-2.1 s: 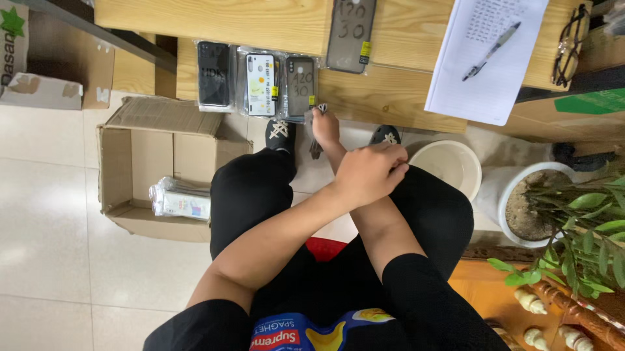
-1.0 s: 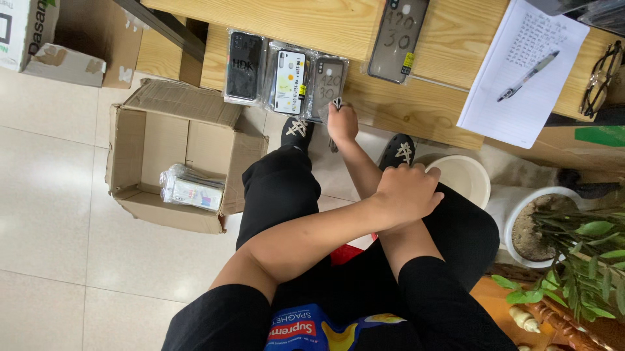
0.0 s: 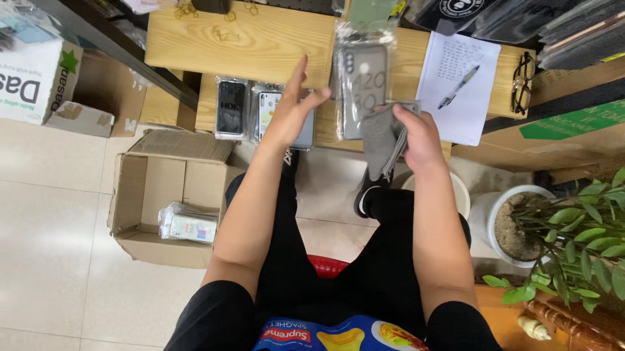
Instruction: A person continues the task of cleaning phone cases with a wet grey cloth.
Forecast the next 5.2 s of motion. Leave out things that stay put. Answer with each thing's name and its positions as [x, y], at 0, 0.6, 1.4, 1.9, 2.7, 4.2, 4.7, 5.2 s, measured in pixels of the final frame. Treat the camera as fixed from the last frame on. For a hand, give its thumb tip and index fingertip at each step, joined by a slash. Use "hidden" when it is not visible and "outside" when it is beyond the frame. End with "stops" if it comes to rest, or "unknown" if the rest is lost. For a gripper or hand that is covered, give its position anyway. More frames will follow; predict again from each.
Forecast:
grey cleaning cloth: [384, 138] [432, 110] [430, 98] [409, 90] [347, 141] [341, 147] [401, 128] [390, 120]
bagged smoky phone case marked A20 30: [364, 90] [342, 80] [361, 97] [375, 132] [335, 93] [328, 92] [325, 90] [350, 110]
left hand: [330, 93]/[305, 58] [339, 90]/[342, 70] [360, 111]/[363, 79] [384, 130]/[393, 97] [316, 99]/[329, 76] [309, 100]/[321, 72] [312, 89]/[323, 70] [339, 105]/[350, 87]
right hand: [396, 111]/[384, 113] [471, 92]/[445, 85] [467, 100]/[454, 88] [382, 128]/[388, 87] [325, 179]/[314, 152] [314, 189]/[303, 156] [440, 129]/[411, 109] [385, 148]/[386, 112]

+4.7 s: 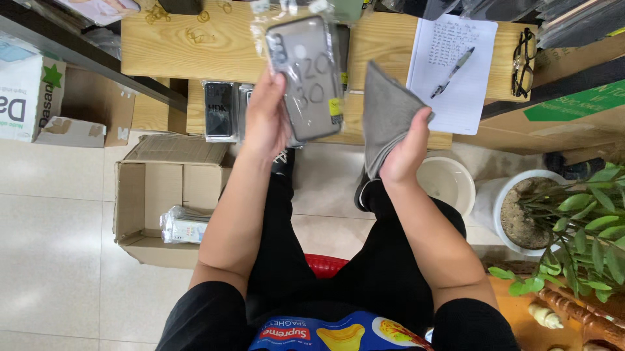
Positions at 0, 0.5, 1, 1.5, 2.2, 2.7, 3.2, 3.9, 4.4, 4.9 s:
grey cleaning cloth: [389, 115] [371, 111] [357, 144] [348, 143] [402, 87] [405, 97] [347, 128] [380, 118] [347, 121] [408, 90]
bagged smoky phone case marked A20 30: [306, 78] [336, 98] [289, 68] [309, 75] [298, 68] [316, 81] [325, 95] [317, 82] [355, 94] [371, 140]
left hand: [283, 81]/[297, 57] [316, 96]/[328, 74] [262, 71]/[270, 50] [284, 80]/[291, 57] [271, 74]/[276, 50] [288, 83]/[302, 56] [302, 89]/[310, 65] [289, 76]/[318, 66] [325, 97]/[360, 95] [365, 133]/[377, 107]
right hand: [429, 115]/[399, 94] [367, 141]/[366, 102] [375, 136]/[351, 120] [353, 144]/[347, 110] [455, 85]/[421, 66] [426, 109]/[422, 85] [339, 167]/[341, 119] [377, 149]/[369, 100] [330, 149]/[331, 105] [426, 98]/[417, 85]

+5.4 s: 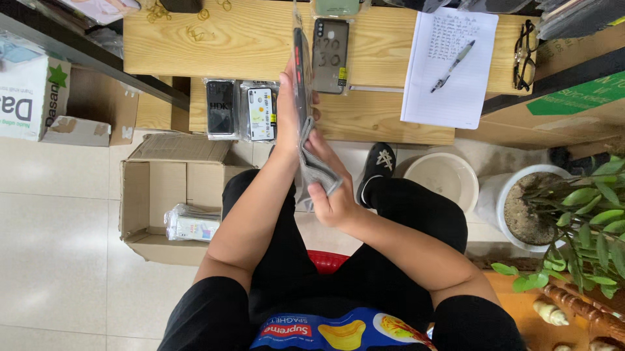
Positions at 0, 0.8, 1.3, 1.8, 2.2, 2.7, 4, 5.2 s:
grey cleaning cloth: [314, 166] [391, 101] [328, 164] [382, 113] [399, 108] [341, 111] [356, 108] [343, 121]
bagged smoky phone case marked A20 30: [301, 83] [357, 124] [295, 77] [357, 128] [344, 123] [338, 122] [338, 137] [336, 142]
left hand: [282, 77]/[299, 56] [359, 126]/[354, 89] [287, 76]/[284, 53] [359, 128]/[357, 88] [339, 121]/[339, 83] [304, 93]/[344, 92] [343, 133]/[356, 127] [354, 133]/[369, 103]
right hand: [314, 187]/[310, 148] [403, 115]/[390, 67] [336, 173]/[323, 147] [398, 134]/[376, 85] [443, 111]/[422, 76] [311, 157]/[310, 110] [362, 150]/[343, 111] [330, 170]/[320, 122]

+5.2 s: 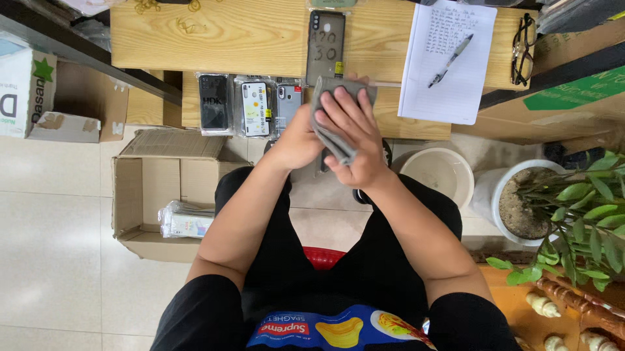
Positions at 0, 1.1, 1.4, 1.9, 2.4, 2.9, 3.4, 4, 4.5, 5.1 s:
grey cleaning cloth: [339, 115] [377, 109] [393, 97] [372, 99] [364, 101] [352, 119] [363, 108] [363, 101] [350, 105] [377, 95]
bagged smoky phone case marked A20 30: [332, 137] [334, 146] [327, 124] [341, 143] [338, 150] [331, 158] [333, 154] [328, 129] [332, 147] [327, 132]
left hand: [350, 127]/[365, 96] [336, 141]/[344, 85] [325, 119]/[328, 65] [341, 140]/[351, 87] [348, 137]/[359, 99] [341, 147]/[356, 132] [337, 141]/[347, 92] [336, 122]/[340, 70] [337, 135]/[349, 106] [324, 120]/[324, 64]
right hand: [326, 166]/[315, 116] [379, 130]/[360, 106] [419, 96]/[419, 86] [361, 105]/[367, 74] [363, 134]/[348, 101] [332, 162]/[316, 126] [362, 139]/[345, 111] [374, 126]/[351, 92] [343, 136]/[329, 106] [401, 88]/[389, 97]

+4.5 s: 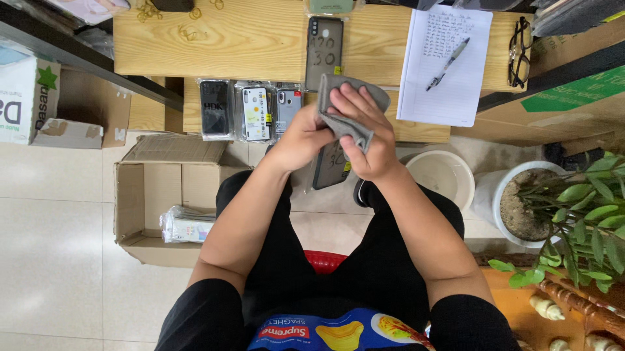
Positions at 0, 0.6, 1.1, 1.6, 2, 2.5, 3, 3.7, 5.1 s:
grey cleaning cloth: [349, 110] [376, 100] [365, 100] [383, 101] [339, 140] [376, 101] [343, 130] [361, 117] [327, 121]
bagged smoky phone case marked A20 30: [332, 151] [326, 136] [337, 147] [308, 104] [305, 106] [328, 124] [294, 84] [280, 73] [343, 76]
left hand: [337, 139]/[348, 111] [323, 125]/[323, 70] [335, 139]/[347, 93] [284, 71]/[287, 79] [285, 71]/[289, 79] [311, 87]/[314, 85] [257, 65]/[266, 56] [245, 74]/[281, 54] [309, 97]/[344, 88]
right hand: [342, 140]/[328, 111] [399, 93]/[388, 102] [361, 115]/[363, 81] [389, 116]/[376, 109] [335, 140]/[330, 109] [381, 94]/[381, 99] [343, 115]/[344, 108] [381, 100]/[370, 94] [323, 154]/[324, 103]

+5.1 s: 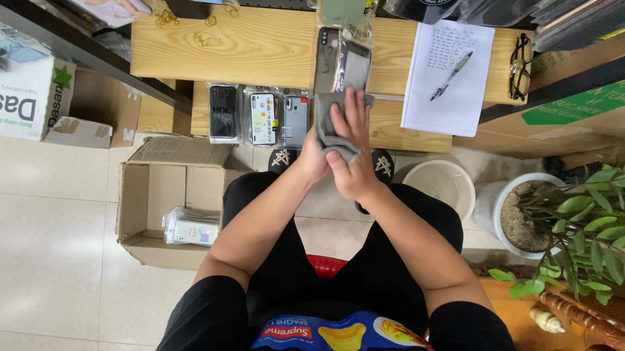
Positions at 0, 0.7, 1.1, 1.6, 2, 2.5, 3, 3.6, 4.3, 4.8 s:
grey cleaning cloth: [337, 125] [407, 87] [324, 140] [380, 98] [409, 91] [346, 140] [406, 87] [342, 122] [410, 80] [321, 138]
bagged smoky phone case marked A20 30: [352, 83] [356, 108] [327, 82] [363, 127] [363, 118] [324, 84] [361, 111] [347, 77] [378, 138] [324, 77]
left hand: [318, 102]/[352, 94] [343, 135]/[349, 85] [309, 107]/[310, 64] [369, 141]/[367, 102] [351, 133]/[358, 86] [308, 100]/[311, 64] [345, 124]/[355, 85] [318, 87]/[330, 52] [384, 138]/[388, 104] [291, 76]/[316, 49]
right hand: [332, 156]/[335, 107] [429, 101]/[425, 95] [310, 177]/[307, 136] [377, 123]/[375, 81] [439, 96]/[422, 80] [339, 158]/[347, 121] [407, 104]/[411, 71] [317, 157]/[321, 116] [407, 94]/[411, 59] [299, 178]/[301, 134]

